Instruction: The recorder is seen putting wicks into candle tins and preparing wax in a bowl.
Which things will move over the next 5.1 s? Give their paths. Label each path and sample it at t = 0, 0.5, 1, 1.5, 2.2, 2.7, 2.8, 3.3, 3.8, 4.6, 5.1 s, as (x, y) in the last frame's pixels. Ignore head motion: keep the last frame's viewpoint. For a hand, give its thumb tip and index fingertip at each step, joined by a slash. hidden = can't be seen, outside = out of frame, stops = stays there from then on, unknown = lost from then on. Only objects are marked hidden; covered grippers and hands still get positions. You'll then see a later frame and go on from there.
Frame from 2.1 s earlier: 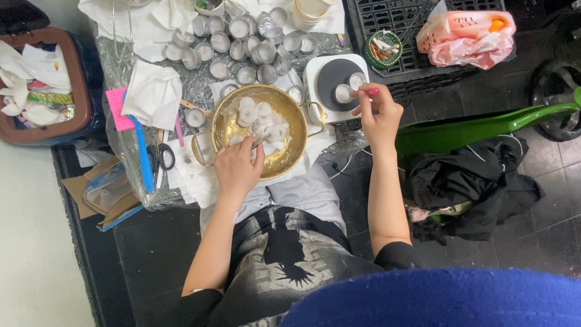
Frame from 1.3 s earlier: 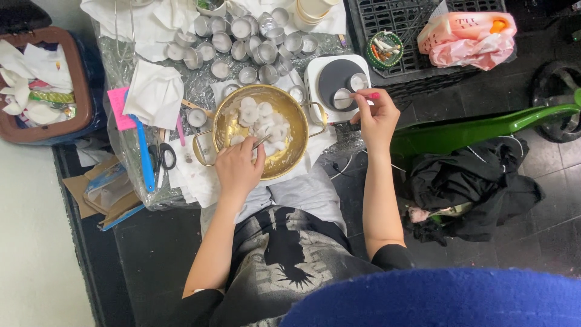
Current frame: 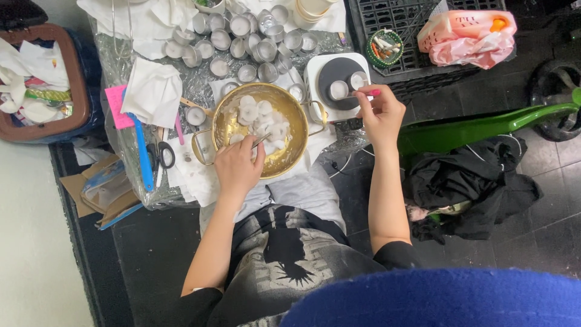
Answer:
pink-handled metal pick: (365, 94) (358, 93) (360, 89) (361, 89) (376, 84) (392, 88) (392, 91) (382, 121) (359, 109) (362, 105) (364, 105)
right hand: (359, 92)/(361, 90) (354, 91)/(356, 91) (357, 88)/(358, 87) (359, 88)/(361, 87) (376, 81)/(378, 79) (393, 84)/(395, 82) (393, 89)/(396, 89) (391, 121)/(388, 125) (362, 107)/(358, 107) (366, 101)/(361, 104) (368, 101)/(362, 102)

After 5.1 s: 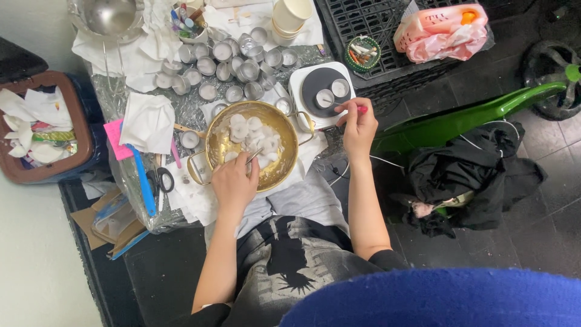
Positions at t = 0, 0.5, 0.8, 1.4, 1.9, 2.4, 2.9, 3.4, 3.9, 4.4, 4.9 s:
pink-handled metal pick: (349, 107) (346, 105) (353, 102) (352, 102) (358, 95) (365, 91) (358, 101) (352, 106) stops
metal tweezers: (252, 156) (252, 157) (253, 156) (254, 155) (253, 156) (252, 155) (253, 154) (255, 145) (301, 105) (309, 102) (308, 105)
left hand: (255, 158)/(250, 159) (255, 159)/(250, 159) (254, 159)/(250, 159) (255, 159)/(249, 157) (254, 159)/(249, 158) (254, 160)/(249, 157) (253, 160)/(251, 152) (253, 154)/(250, 136) (296, 113)/(302, 108) (303, 106)/(310, 101) (300, 108)/(308, 102)
right hand: (352, 103)/(347, 104) (348, 101)/(344, 104) (355, 98)/(351, 100) (353, 98)/(348, 98) (362, 89)/(357, 93) (370, 88)/(365, 90) (364, 96)/(357, 100) (357, 102)/(352, 105) stops

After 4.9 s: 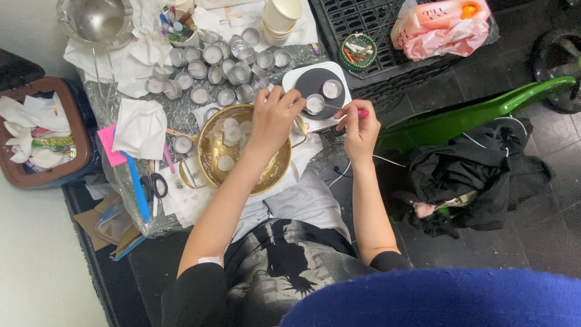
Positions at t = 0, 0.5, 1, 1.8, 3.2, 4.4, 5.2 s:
pink-handled metal pick: (348, 110) (321, 146) (320, 149) (314, 150) (288, 154) (286, 141) (287, 144)
metal tweezers: (302, 105) (243, 135) (249, 136) (242, 127) (227, 135) (222, 136) (231, 62)
small aluminium tealight tin: (314, 104) (261, 129) (266, 130) (259, 118) (241, 124) (236, 125) (240, 61)
left hand: (294, 109)/(302, 103) (240, 139)/(242, 132) (244, 139)/(248, 137) (236, 132)/(243, 130) (221, 140)/(229, 137) (217, 142)/(224, 142) (231, 69)/(229, 61)
right hand: (352, 106)/(347, 107) (331, 144)/(326, 145) (331, 147)/(324, 147) (323, 148)/(316, 150) (292, 155)/(290, 158) (291, 138)/(287, 142) (293, 141)/(288, 145)

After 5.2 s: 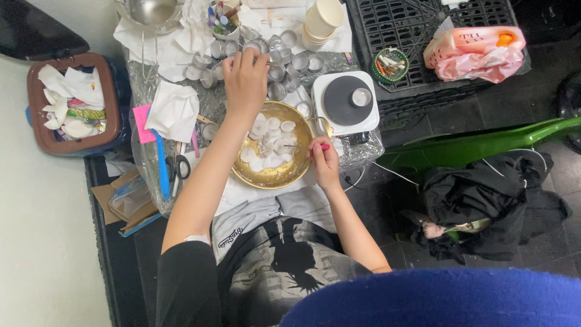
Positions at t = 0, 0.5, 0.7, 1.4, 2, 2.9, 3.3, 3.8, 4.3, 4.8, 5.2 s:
pink-handled metal pick: (310, 146) (356, 135) (392, 102) (383, 88) (368, 96) (371, 99) (372, 96) (379, 101) (372, 100) (370, 98) (379, 105)
metal tweezers: (268, 62) (243, 131) (255, 140) (262, 143) (263, 144) (262, 143) (263, 144) (335, 102) (336, 100) (337, 101) (329, 104)
small aluminium tealight tin: (360, 97) (360, 97) (360, 97) (360, 97) (352, 98) (347, 98) (347, 96) (348, 96) (349, 95) (347, 97) (340, 104)
left hand: (267, 68)/(266, 60) (245, 139)/(243, 132) (253, 146)/(252, 140) (259, 149)/(259, 143) (260, 149)/(259, 144) (261, 150)/(258, 143) (260, 150)/(259, 143) (327, 105)/(332, 97) (329, 104)/(336, 97) (329, 104)/(335, 97) (323, 104)/(329, 99)
right hand: (316, 144)/(311, 147) (361, 129)/(358, 129) (394, 100)/(390, 101) (388, 83)/(385, 85) (371, 91)/(367, 95) (372, 94)/(368, 98) (376, 91)/(372, 93) (388, 98)/(382, 98) (378, 96)/(374, 97) (375, 94)/(370, 95) (388, 103)/(383, 103)

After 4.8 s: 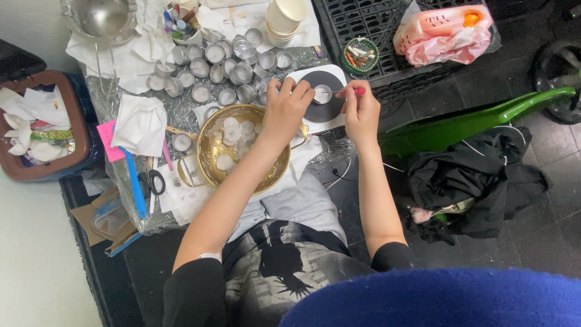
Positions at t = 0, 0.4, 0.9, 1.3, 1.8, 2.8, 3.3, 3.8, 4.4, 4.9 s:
pink-handled metal pick: (346, 92) (355, 98) (321, 133) (315, 141) (300, 145) (297, 145) (288, 148) (291, 149) (292, 153) (294, 152)
metal tweezers: (312, 98) (304, 102) (250, 134) (248, 133) (248, 136) (238, 136) (239, 143) (243, 141) (234, 56) (179, 140)
small aluminium tealight tin: (321, 94) (315, 101) (266, 134) (262, 130) (263, 127) (252, 124) (250, 132) (254, 132) (244, 47) (222, 44)
left hand: (304, 102)/(310, 94) (298, 103)/(303, 97) (248, 136)/(248, 132) (245, 136)/(247, 136) (243, 137)/(250, 138) (234, 138)/(241, 140) (234, 145)/(241, 147) (238, 144)/(244, 146) (239, 56)/(237, 55) (179, 145)/(174, 138)
right hand: (350, 88)/(345, 89) (364, 96)/(359, 96) (330, 130)/(324, 131) (326, 137)/(319, 138) (310, 141)/(304, 143) (306, 142)/(301, 143) (295, 146)/(291, 146) (295, 148)/(292, 147) stops

